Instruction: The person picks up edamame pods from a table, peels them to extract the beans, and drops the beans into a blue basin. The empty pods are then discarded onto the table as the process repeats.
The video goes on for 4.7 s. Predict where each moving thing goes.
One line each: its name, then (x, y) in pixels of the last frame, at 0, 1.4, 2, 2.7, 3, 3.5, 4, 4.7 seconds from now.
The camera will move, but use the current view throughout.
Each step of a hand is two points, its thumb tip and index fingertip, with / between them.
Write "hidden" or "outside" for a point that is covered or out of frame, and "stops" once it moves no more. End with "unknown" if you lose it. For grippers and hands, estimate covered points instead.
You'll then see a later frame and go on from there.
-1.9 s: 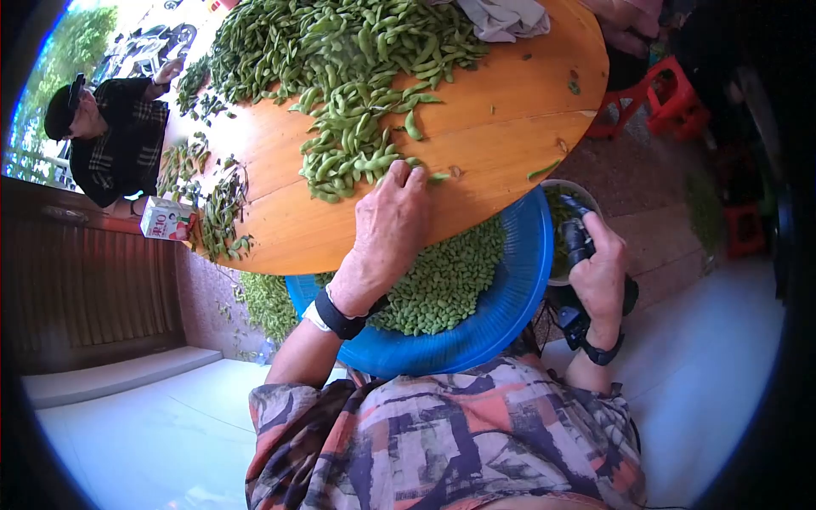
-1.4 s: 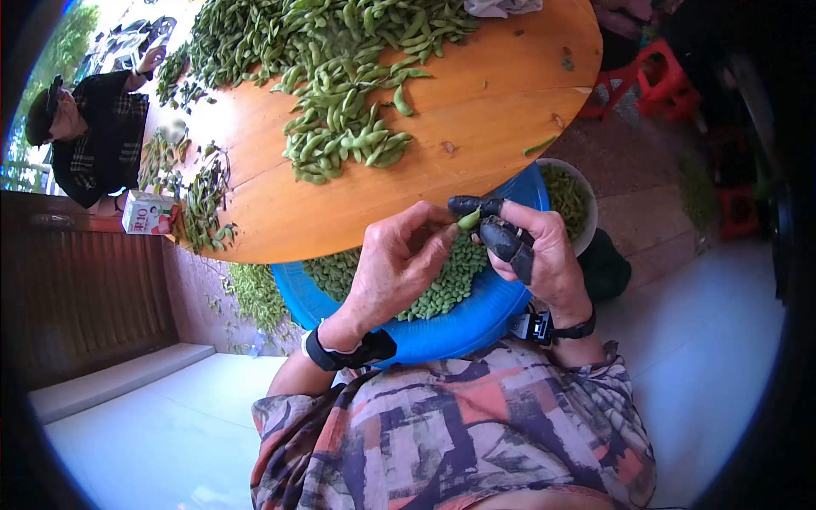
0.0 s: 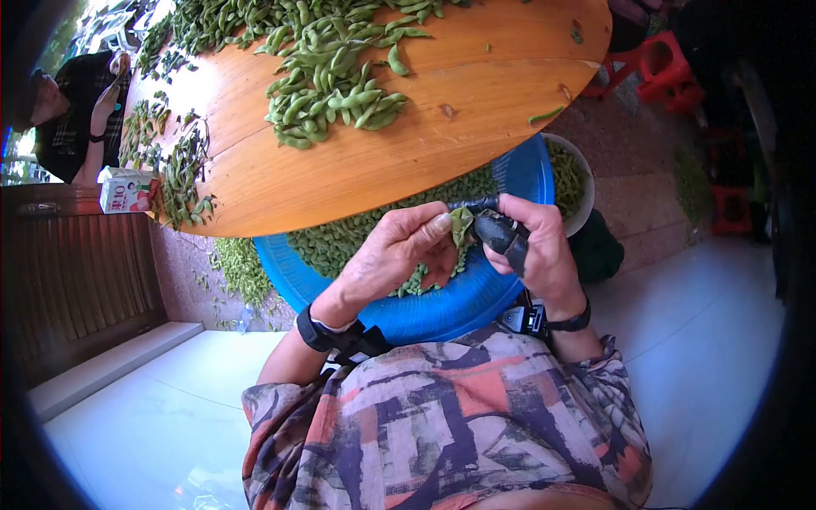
green edamame pod: (395, 60) (395, 60) (395, 60) (395, 60) (407, 81) (430, 124) (454, 175) (459, 197)
left hand: (448, 215)/(457, 244) (446, 255)/(446, 250) (423, 264)/(447, 251) (413, 107)/(418, 96) (402, 59)/(389, 54) (431, 79)/(443, 64) (441, 179)/(440, 192) (460, 211)/(447, 212)
right hand: (490, 230)/(480, 231) (474, 235)/(463, 233) (452, 244)/(436, 226) (594, 172)/(576, 163) (623, 183)/(628, 162) (556, 165)/(544, 129) (488, 176)/(456, 186) (487, 196)/(466, 195)

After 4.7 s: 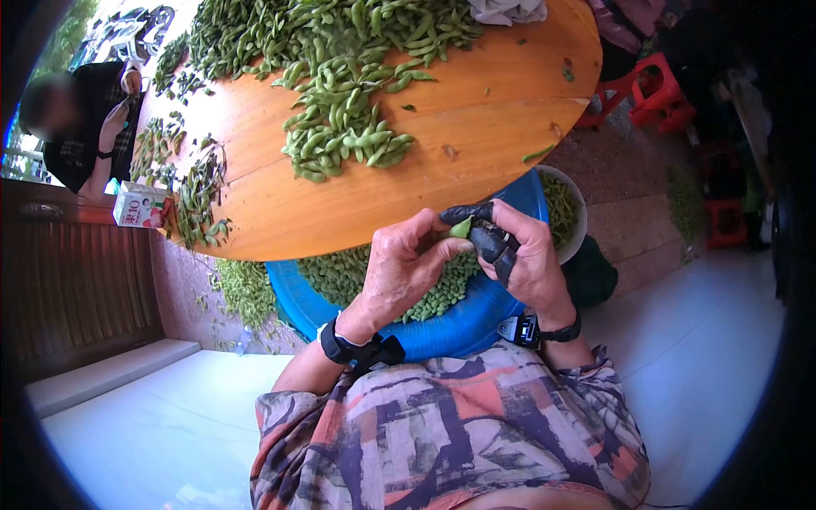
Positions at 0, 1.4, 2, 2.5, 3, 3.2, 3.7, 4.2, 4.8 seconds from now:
green edamame pod: hidden hidden (462, 212) (462, 215) (472, 236) (474, 235) (466, 243) (467, 247) (464, 254)
left hand: (462, 242)/(450, 243) (353, 163)/(364, 147) (443, 224)/(444, 216) (449, 238)/(442, 233) (456, 253)/(440, 238) (460, 245)/(453, 231) (460, 249)/(461, 233) (461, 256)/(453, 251) (465, 262)/(455, 259)
right hand: (485, 229)/(466, 228) (616, 227)/(608, 192) (476, 226)/(452, 210) (493, 223)/(472, 243) (505, 228)/(475, 247) (504, 229)/(477, 245) (500, 264)/(494, 249) (504, 247)/(483, 250) (483, 258)/(479, 255)

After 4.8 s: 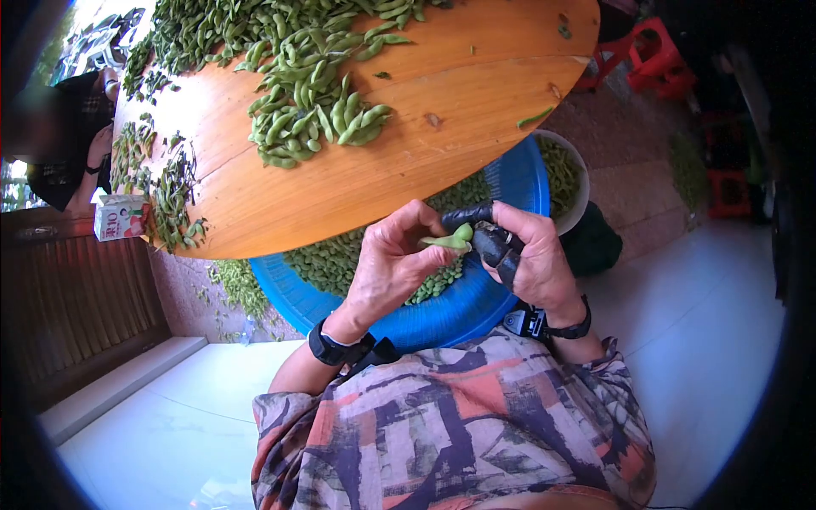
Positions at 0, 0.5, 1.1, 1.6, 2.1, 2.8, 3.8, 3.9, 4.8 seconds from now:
green edamame pod: (454, 238) (453, 233) (446, 226) (450, 227) (546, 191) hidden hidden hidden hidden
green edamame pod: hidden hidden hidden hidden hidden hidden (395, 198) (393, 202) (432, 243)
left hand: (456, 248)/(445, 245) (461, 237)/(457, 258) (441, 233)/(460, 235) (443, 235)/(463, 229) (451, 283)/(464, 269) (354, 230)/(359, 205) (392, 226)/(383, 217) (390, 221)/(377, 207) (423, 255)/(426, 211)
right hand: (477, 242)/(472, 238) (480, 252)/(472, 225) (470, 249)/(466, 224) (475, 233)/(466, 224) (618, 216)/(570, 182) (610, 189)/(600, 153) (427, 220)/(396, 191) (429, 224)/(401, 199) (462, 232)/(449, 245)

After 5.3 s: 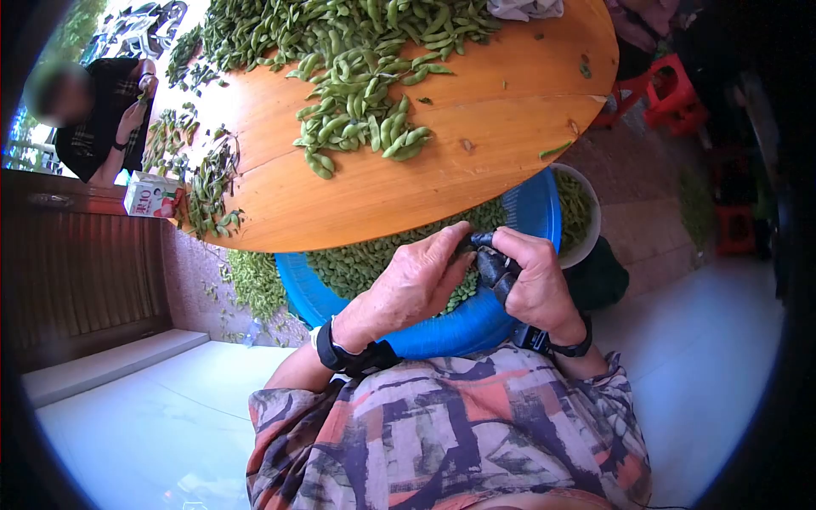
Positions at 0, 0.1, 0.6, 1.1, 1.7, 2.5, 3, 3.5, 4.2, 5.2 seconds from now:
green edamame pod: (485, 242) (489, 241) (510, 235) hidden hidden hidden hidden hidden hidden hidden
green edamame pod: hidden hidden hidden hidden (460, 195) (477, 228) (468, 257) (477, 241) (477, 232) hidden
left hand: (466, 265)/(471, 226) (461, 265)/(471, 228) (459, 274)/(484, 247) (408, 143)/(410, 127) (448, 212)/(444, 207) (468, 235)/(467, 200) (472, 241)/(462, 239) (485, 252)/(475, 241) (468, 235)/(490, 220) (387, 151)/(388, 137)
right hand: (491, 266)/(487, 257) (493, 269)/(485, 257) (533, 250)/(529, 238) (608, 215)/(605, 191) (486, 198)/(461, 213) (506, 226)/(482, 239) (497, 265)/(495, 255) (503, 262)/(504, 252) (501, 265)/(497, 236) (591, 210)/(589, 188)

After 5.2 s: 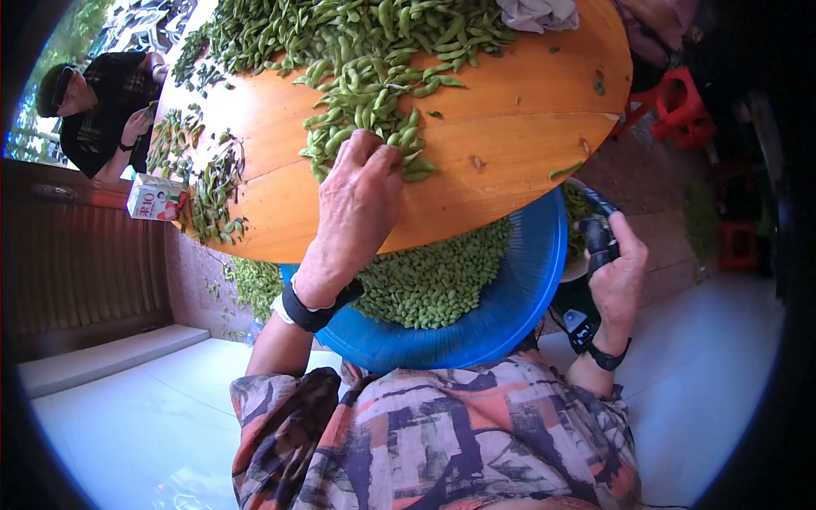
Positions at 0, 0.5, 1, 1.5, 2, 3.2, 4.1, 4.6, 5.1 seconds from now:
green edamame pod: hidden (475, 237) (487, 251) (486, 246) (479, 249) (567, 236) hidden hidden hidden
green edamame pod: hidden hidden hidden hidden hidden hidden (479, 236) (485, 245) (486, 266)
left hand: (395, 167)/(397, 152) (460, 251)/(458, 241) (468, 253)/(467, 247) (479, 261)/(475, 268) (479, 247)/(486, 268) (474, 297)/(490, 285) (460, 247)/(460, 235) (471, 249)/(455, 230) (464, 275)/(471, 265)
right hand: (597, 233)/(596, 211) (499, 246)/(477, 254) (526, 236)/(483, 243) (503, 261)/(494, 251) (506, 274)/(502, 258) (586, 249)/(578, 242) (496, 254)/(475, 249) (505, 250)/(484, 257) (530, 271)/(524, 241)

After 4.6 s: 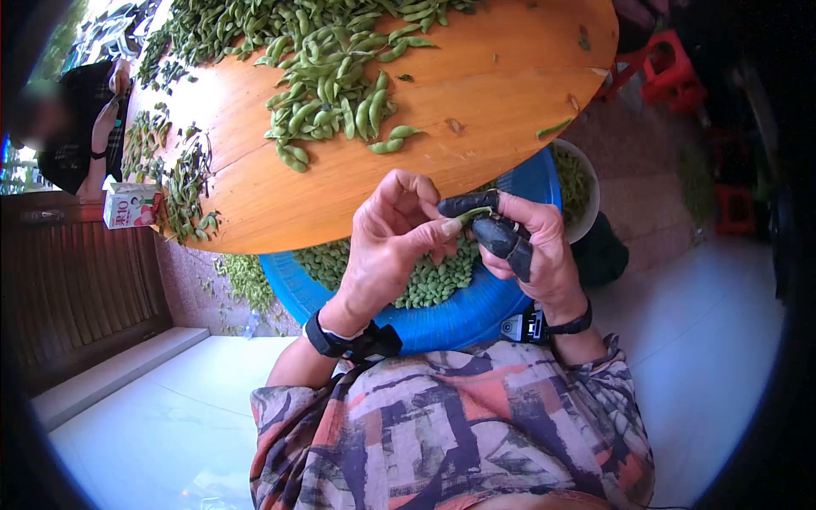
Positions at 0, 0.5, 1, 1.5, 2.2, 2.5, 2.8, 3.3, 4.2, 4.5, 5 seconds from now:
green edamame pod: (469, 215) (473, 239) (486, 228) hidden hidden hidden hidden hidden hidden hidden hidden
green edamame pod: (404, 131) (404, 131) (404, 131) (427, 168) (453, 214) (457, 229) (440, 237) (524, 222) hidden hidden hidden
green edamame pod: (386, 147) (386, 147) (386, 147) (386, 147) (386, 147) (386, 147) (386, 147) (386, 147) (460, 225) (458, 227) (463, 236)
left hand: (453, 222)/(434, 201) (449, 251)/(457, 238) (462, 253)/(468, 241) (397, 132)/(400, 120) (439, 224)/(428, 229) (438, 226)/(441, 237) (430, 253)/(426, 251) (442, 219)/(453, 200) (462, 238)/(450, 239) (461, 238)/(443, 241) (472, 244)/(466, 242)
right hand: (493, 220)/(469, 229) (523, 241)/(513, 208) (491, 245)/(482, 205) (622, 189)/(619, 172) (478, 230)/(447, 214) (483, 229)/(451, 224) (507, 232)/(490, 193) (595, 235)/(530, 188) (482, 247)/(466, 222) (490, 248)/(467, 227) (480, 239)/(469, 228)

